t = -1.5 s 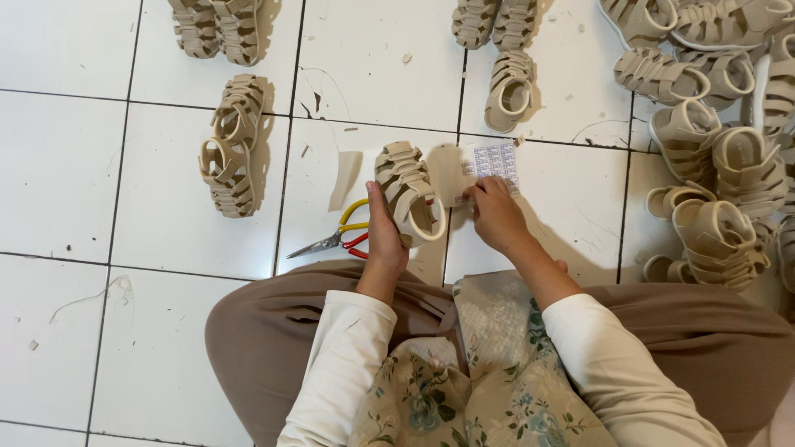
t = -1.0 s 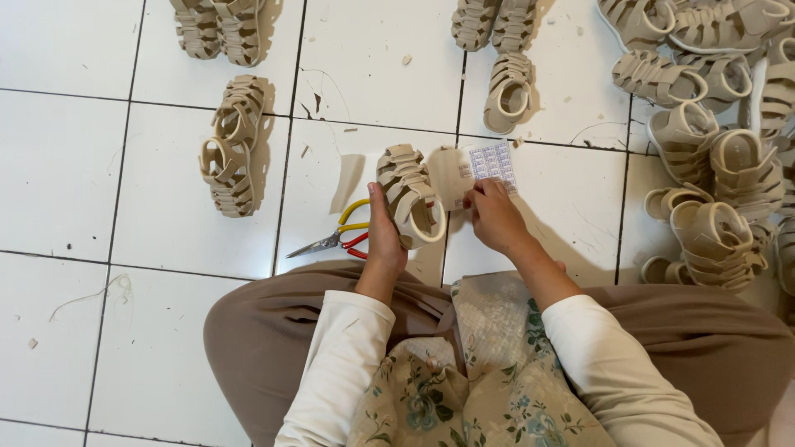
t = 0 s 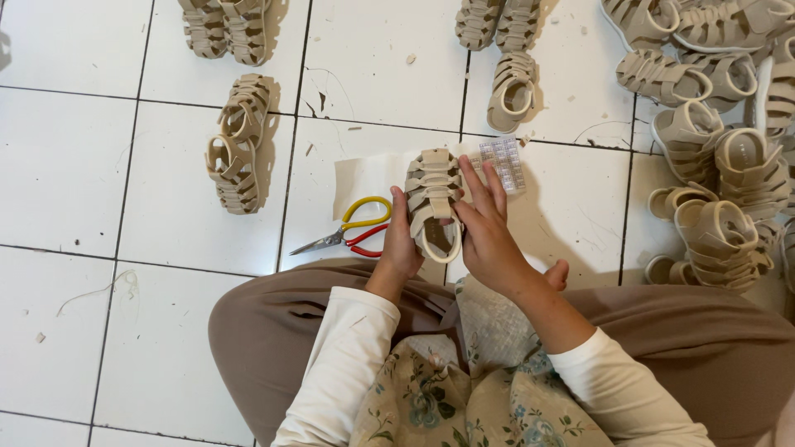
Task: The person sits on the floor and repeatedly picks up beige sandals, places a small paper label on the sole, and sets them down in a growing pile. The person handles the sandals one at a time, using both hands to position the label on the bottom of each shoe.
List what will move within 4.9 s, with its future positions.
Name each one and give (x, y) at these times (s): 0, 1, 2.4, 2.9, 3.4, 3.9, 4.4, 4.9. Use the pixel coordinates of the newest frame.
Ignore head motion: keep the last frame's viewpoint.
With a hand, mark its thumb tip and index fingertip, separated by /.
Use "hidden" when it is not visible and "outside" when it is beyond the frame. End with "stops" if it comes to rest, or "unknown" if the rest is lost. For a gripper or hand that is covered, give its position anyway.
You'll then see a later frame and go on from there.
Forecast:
beige strappy sandal: (434, 204) (430, 202) (509, 144) stops
beige strappy sandal: (720, 245) (720, 245) (720, 245) (754, 242) (532, 243) (423, 184) (411, 173) (399, 178)
glossy sheet of small labels: (430, 183) (430, 183) (438, 195) (442, 199) (447, 224) (446, 208) stops
left hand: (393, 185)/(445, 181) (388, 188)/(445, 183) (478, 276)/(476, 230) (477, 278)/(477, 231) (449, 228)/(472, 229) (450, 230)/(399, 189) (447, 219)/(384, 176) (387, 201)/(396, 164)
right hand: (468, 223)/(450, 210) (473, 222)/(444, 221) (507, 135)/(515, 133) (684, 203)/(716, 184) (548, 272)/(551, 217) (502, 243)/(498, 230) stops

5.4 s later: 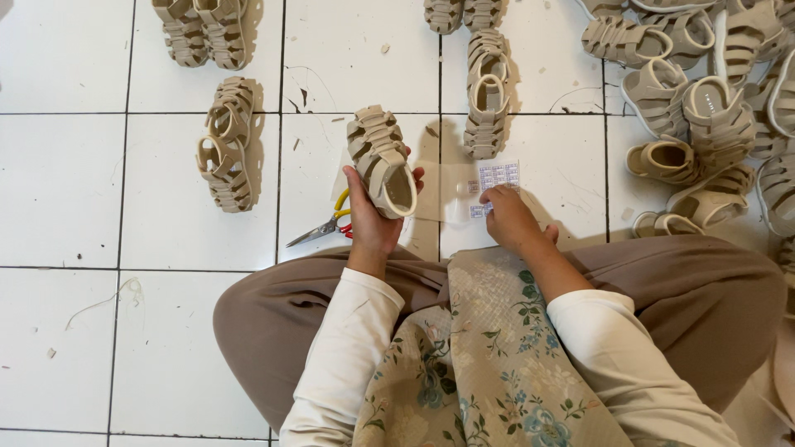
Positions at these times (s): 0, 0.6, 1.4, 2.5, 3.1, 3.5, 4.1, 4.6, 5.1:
beige strappy sandal: (381, 160) (391, 165) (443, 185) (437, 185) (431, 187) (429, 173) (443, 44) (449, 52) (449, 52)
beige strappy sandal: (662, 160) (662, 160) (662, 160) (662, 160) (662, 160) (662, 160) (662, 160) (662, 160) (539, 128)
left hand: (342, 169)/(390, 145) (351, 167)/(401, 147) (408, 180)/(451, 172) (404, 183)/(442, 175) (395, 180)/(442, 177) (399, 175)/(427, 171) (458, 231)/(455, 198) (458, 238)/(457, 203) (460, 211)/(456, 189)
right hand: (493, 213)/(483, 204) (478, 211)/(484, 206) (479, 203)/(464, 195) (472, 210)/(449, 194) (457, 212)/(430, 202) (436, 209)/(440, 192) (438, 79)/(453, 73) (600, 131)/(616, 133) (585, 137)/(573, 150)

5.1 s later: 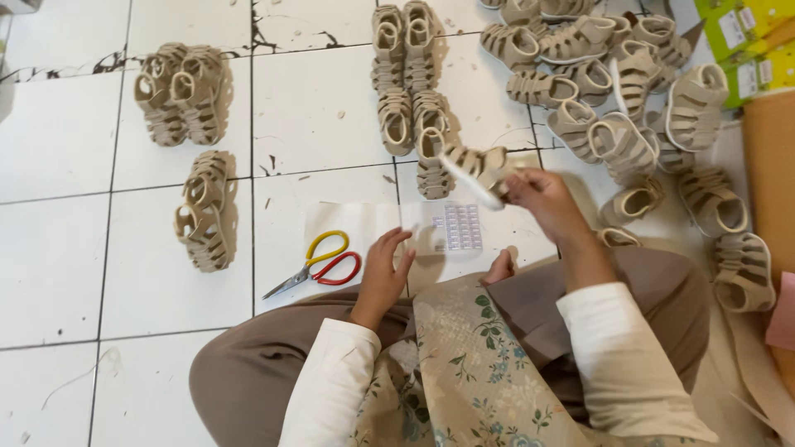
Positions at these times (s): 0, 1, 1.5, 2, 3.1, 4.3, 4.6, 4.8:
beige strappy sandal: (478, 173) (423, 210) (357, 215) (372, 212) (374, 213) stops
left hand: (415, 251)/(409, 232) (444, 257)/(364, 212) (323, 213)/(348, 203) (340, 206)/(356, 201) (343, 206)/(359, 202) stops
right hand: (508, 176)/(503, 188) (438, 220)/(413, 221) (462, 215)/(458, 208) (452, 215)/(454, 205) (453, 215)/(452, 205) (453, 214)/(452, 205) (450, 212)/(449, 202) (449, 209)/(450, 204)

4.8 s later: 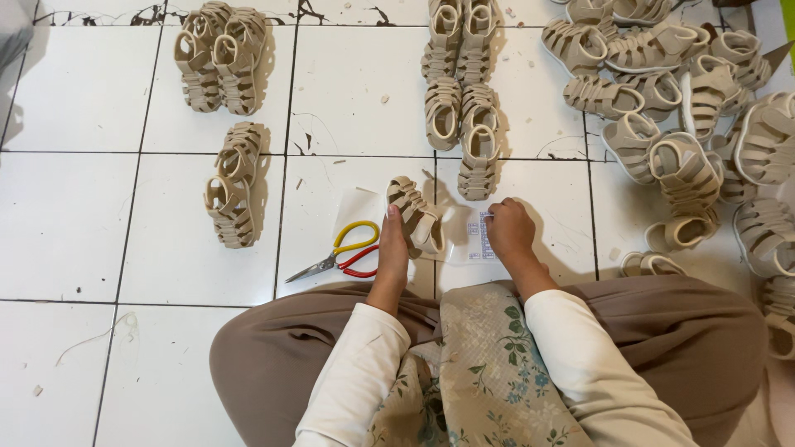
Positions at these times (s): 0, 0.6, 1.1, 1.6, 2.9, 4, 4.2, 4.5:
left hand: (391, 207)/(401, 201) (394, 207)/(403, 202) (391, 207)/(400, 202) (392, 207)/(403, 201) (395, 206)/(402, 202) (393, 203)/(404, 200) (393, 204)/(403, 200) (384, 204)/(417, 200)

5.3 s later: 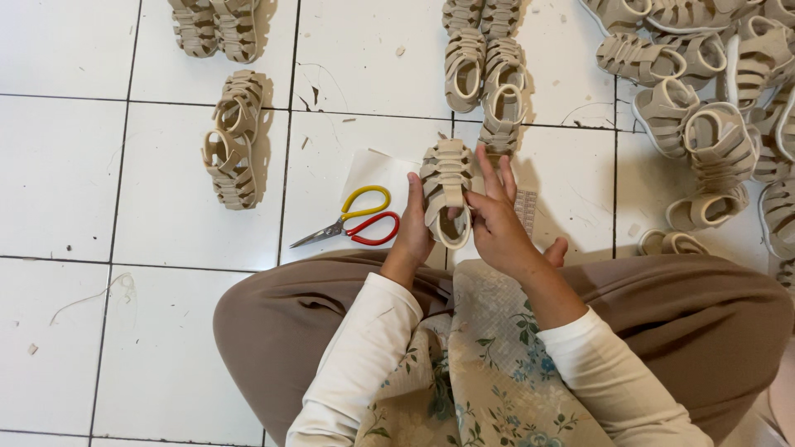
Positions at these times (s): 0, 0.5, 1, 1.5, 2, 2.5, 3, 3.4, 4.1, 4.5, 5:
beige strappy sandal: (447, 192) (444, 193) (443, 194) (444, 193) (435, 188) (436, 185) (487, 184) (460, 149) outside outside outside
beige strappy sandal: (720, 145) (720, 145) (720, 145) (720, 145) (720, 145) (720, 145) (720, 145) (720, 145) (720, 145) (720, 145) (688, 150)
left hand: (407, 174)/(453, 171) (408, 175)/(448, 166) (408, 174)/(450, 164) (408, 173)/(450, 166) (402, 174)/(451, 180) (433, 181)/(419, 160) (493, 238)/(443, 153) (453, 175)/(418, 129) (444, 133)/(440, 123) (449, 135)/(448, 127) (466, 194)/(465, 189)
right hand: (476, 216)/(455, 212) (479, 217)/(460, 189) (478, 215)/(462, 193) (479, 211)/(460, 189) (474, 210)/(442, 188) (471, 209)/(465, 182) (512, 183)/(469, 172) (492, 156)/(475, 145) outside (532, 45)/(539, 6) (665, 144)/(701, 120)

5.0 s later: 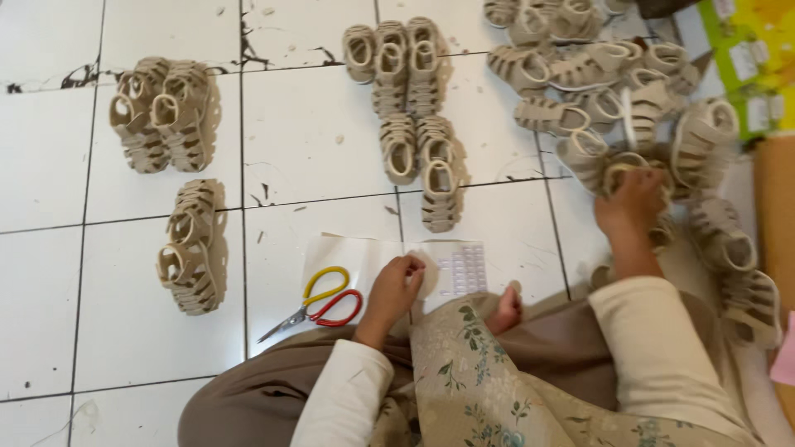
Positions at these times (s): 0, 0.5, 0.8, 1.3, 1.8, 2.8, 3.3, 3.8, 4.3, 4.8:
beige strappy sandal: (631, 178) (546, 177) (519, 241) (394, 288) (384, 251) (399, 255) (400, 254) (403, 252) stops
glossy sheet of small labels: (394, 269) (402, 266) (410, 278) (410, 278) (403, 269) stops
left hand: (420, 272)/(419, 266) (438, 312)/(434, 280) (444, 312)/(428, 271) (442, 346)/(404, 287) (376, 269)/(373, 254) (391, 274)/(388, 256) (392, 275)/(387, 256) (392, 274)/(377, 260) (393, 275)/(384, 257) (393, 276)/(385, 258)
right hand: (595, 197)/(621, 172) (607, 202)/(588, 194) (565, 260)/(536, 252) (484, 285)/(480, 275) (473, 270)/(472, 258) (463, 264)/(469, 252) (466, 263)/(467, 256) (459, 268)/(465, 255) (464, 261)/(465, 252) (465, 259)/(467, 259)

